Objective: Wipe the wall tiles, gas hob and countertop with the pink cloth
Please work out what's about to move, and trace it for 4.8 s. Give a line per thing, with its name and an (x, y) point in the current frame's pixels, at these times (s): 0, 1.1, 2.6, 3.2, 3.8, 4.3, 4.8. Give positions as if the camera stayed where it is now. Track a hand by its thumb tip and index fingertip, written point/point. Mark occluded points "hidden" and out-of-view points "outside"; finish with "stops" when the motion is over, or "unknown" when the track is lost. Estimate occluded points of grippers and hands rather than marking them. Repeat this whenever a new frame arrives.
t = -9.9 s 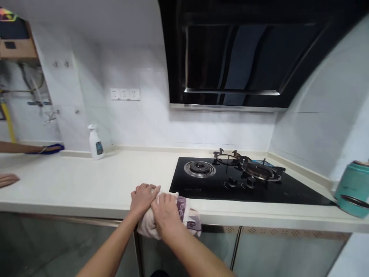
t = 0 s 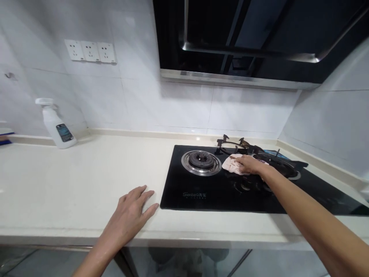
pink cloth with purple band: hidden (175, 184) (229, 177) (214, 191) (190, 169) (187, 175) (190, 205)
left hand: (154, 203)/(153, 193) (150, 196)/(152, 185) (156, 203)/(156, 194) (156, 203)/(156, 194) (158, 209)/(157, 196) (156, 207)/(154, 193) (154, 201)/(152, 189)

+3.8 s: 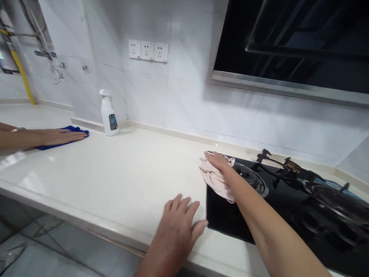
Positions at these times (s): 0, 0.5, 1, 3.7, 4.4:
pink cloth with purple band: (218, 177) (218, 186) (235, 235) (195, 161) (148, 216)
left hand: (202, 221)/(198, 205) (200, 218)/(196, 201) (198, 211)/(192, 195) (204, 160)/(202, 158) (154, 211)/(160, 199)
right hand: (203, 154)/(210, 154) (203, 167)/(205, 164) (214, 202)/(212, 199) (281, 257)/(268, 232) (280, 243)/(266, 224)

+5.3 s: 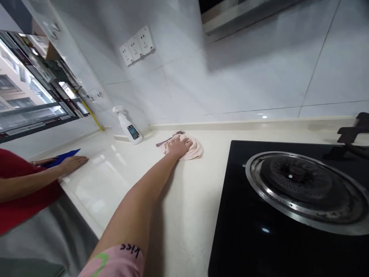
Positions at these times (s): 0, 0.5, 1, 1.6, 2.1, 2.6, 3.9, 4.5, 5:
pink cloth with purple band: (183, 147) (212, 146) (179, 169) (119, 210) outside outside (117, 227) outside outside
left hand: (191, 142)/(188, 140) (227, 142)/(223, 139) (187, 168)/(187, 161) (130, 206)/(132, 195) outside outside (123, 247)/(127, 216) outside outside

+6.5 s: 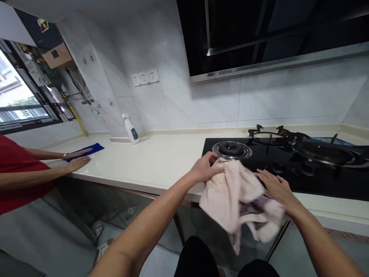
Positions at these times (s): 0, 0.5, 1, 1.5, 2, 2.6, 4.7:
pink cloth with purple band: (238, 200) (227, 194) (232, 189) (252, 177) (239, 177) (305, 199) hidden
left hand: (220, 171)/(218, 160) (175, 169)/(172, 166) (175, 171)/(172, 167) (175, 171)/(172, 166) (172, 169)/(171, 164) (223, 182)/(223, 171) (233, 192)/(231, 171)
right hand: (255, 183)/(251, 176) (249, 174)/(246, 166) (216, 169)/(216, 159) (235, 156)/(243, 154) (223, 166)/(225, 153) (316, 194)/(307, 181) unknown

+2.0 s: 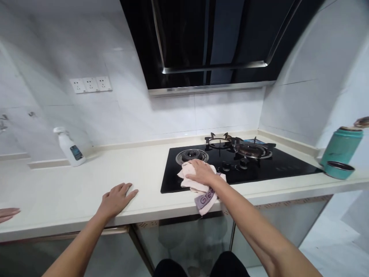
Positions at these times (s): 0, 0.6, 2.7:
pink cloth with purple band: (201, 183) (245, 189) hidden
left hand: (132, 192)/(131, 186) (186, 192)/(186, 181) (195, 199)/(192, 179)
right hand: (186, 176)/(187, 163) (250, 184)/(244, 175) unknown

